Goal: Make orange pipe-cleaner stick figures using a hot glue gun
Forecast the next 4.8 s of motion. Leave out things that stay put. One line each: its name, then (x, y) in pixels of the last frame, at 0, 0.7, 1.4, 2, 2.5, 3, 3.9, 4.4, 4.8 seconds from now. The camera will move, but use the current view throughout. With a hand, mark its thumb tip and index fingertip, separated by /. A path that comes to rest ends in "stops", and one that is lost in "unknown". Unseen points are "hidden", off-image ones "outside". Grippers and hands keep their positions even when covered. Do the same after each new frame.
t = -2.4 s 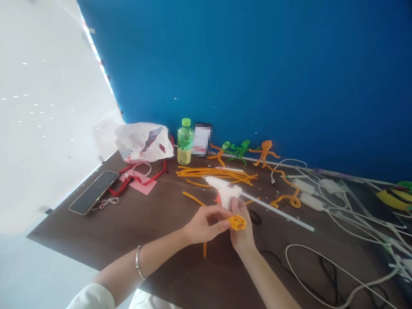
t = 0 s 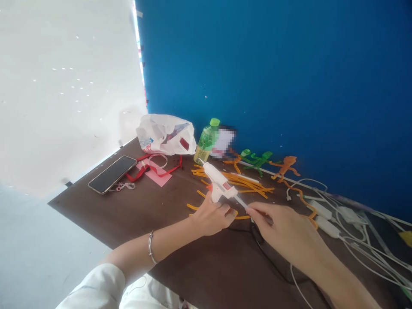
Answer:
white hot glue gun: (219, 182) (214, 180) (214, 181) (214, 183) (215, 184) (215, 185) (218, 187) (232, 187) (278, 204)
orange pipe-cleaner piece with coiled head: (198, 194) (199, 193) (200, 193) (234, 219) (236, 221) (236, 224) (245, 225) (248, 241) (227, 194)
left hand: (223, 211)/(231, 212) (220, 215)/(228, 213) (220, 217)/(228, 216) (221, 219)/(229, 218) (223, 221)/(231, 221) (223, 223)/(234, 223) (229, 222)/(242, 222) (232, 233)/(249, 238) (222, 196)/(227, 192)
right hand: (251, 208)/(251, 219) (243, 193)/(248, 207) (241, 190)/(249, 205) (239, 187)/(246, 203) (237, 185)/(246, 201) (236, 186)/(246, 200) (232, 213)/(232, 199) (228, 194)/(227, 197) (266, 201)/(262, 206)

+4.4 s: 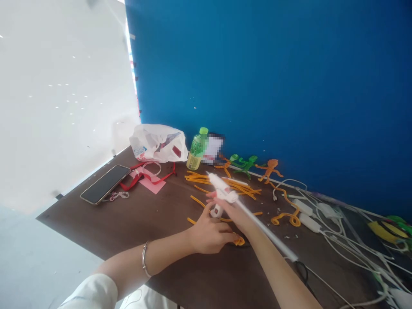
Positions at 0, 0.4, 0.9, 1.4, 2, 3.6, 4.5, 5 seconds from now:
white hot glue gun: (222, 191) (263, 204) (251, 217) (247, 217) (248, 218) hidden (302, 239) (302, 239)
orange pipe-cleaner piece with coiled head: (238, 241) (217, 198) (218, 196) (216, 194) (216, 195) (213, 190) (210, 185) (213, 189)
orange pipe cleaner: (228, 221) (228, 221) (228, 221) (228, 221) (228, 221) (228, 221) (240, 200) (261, 204)
left hand: (224, 234)/(240, 238) (213, 200)/(217, 196) (214, 198)/(215, 194) (213, 195)/(214, 193) (213, 196)/(215, 193) (212, 193)/(210, 189) (207, 188)/(206, 184) (209, 190)/(210, 188)
right hand: (218, 197)/(217, 200) (252, 201)/(249, 206) (241, 213)/(240, 226) (238, 215)/(234, 223) (237, 215)/(234, 222) unknown

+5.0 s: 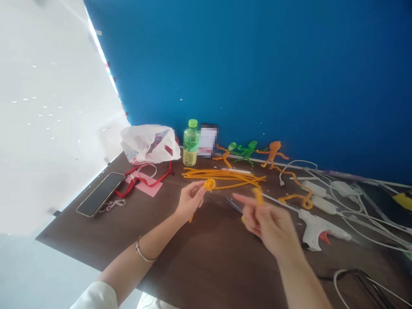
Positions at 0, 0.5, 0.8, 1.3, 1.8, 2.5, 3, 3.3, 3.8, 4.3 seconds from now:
orange pipe-cleaner piece with coiled head: (209, 185) (211, 186) (214, 189) (219, 194) stops
orange pipe cleaner: (258, 197) (238, 191) (241, 204) (242, 213) (248, 205) stops
left hand: (205, 186)/(207, 183) (207, 188)/(209, 185) (211, 192)/(212, 188) (214, 196)/(217, 192) (211, 192)/(215, 196) (212, 194)/(212, 194) stops
right hand: (248, 199)/(231, 193) (267, 199)/(261, 191) (234, 202)/(232, 199) (229, 203)/(226, 201) (224, 202)/(222, 202) stops

